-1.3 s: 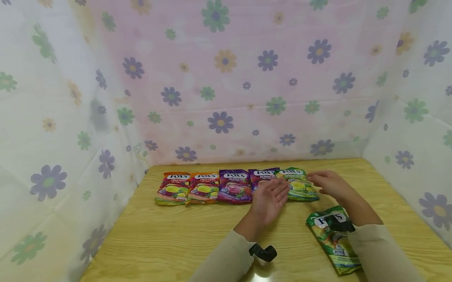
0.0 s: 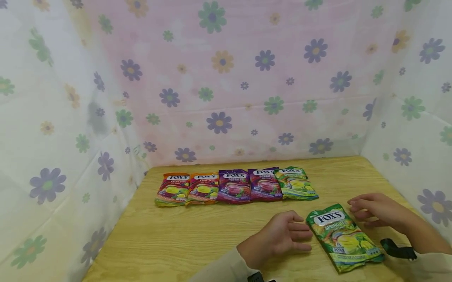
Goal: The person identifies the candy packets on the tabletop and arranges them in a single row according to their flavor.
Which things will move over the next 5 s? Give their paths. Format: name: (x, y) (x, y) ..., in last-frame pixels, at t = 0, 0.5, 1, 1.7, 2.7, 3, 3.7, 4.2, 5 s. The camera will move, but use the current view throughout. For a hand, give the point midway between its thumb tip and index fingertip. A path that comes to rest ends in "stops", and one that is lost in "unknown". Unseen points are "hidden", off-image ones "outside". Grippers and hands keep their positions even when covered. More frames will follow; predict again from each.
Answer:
green Fox's candy packet: (343, 237) (343, 237) (346, 238) (345, 237) (340, 228) (334, 216) (326, 187) (324, 173) (325, 180)
left hand: (297, 218) (306, 229) (308, 231) (309, 231) (309, 222) (305, 210) (300, 186) (301, 171) (300, 170)
right hand: (346, 201) (360, 213) (350, 219) (350, 219) (347, 207) (342, 197) (337, 175) (335, 168) (335, 171)

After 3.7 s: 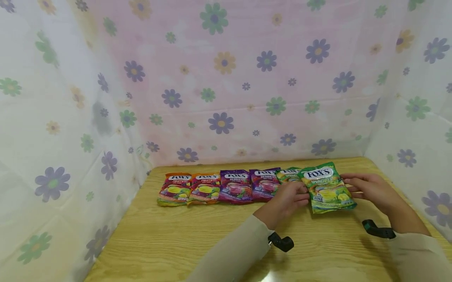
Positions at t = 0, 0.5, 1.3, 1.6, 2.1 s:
green Fox's candy packet: (327, 188) (326, 174) (327, 181) stops
left hand: (301, 187) (303, 171) (301, 171) (299, 174) (296, 176)
right hand: (338, 177) (337, 169) (336, 172) (342, 176) (348, 179)

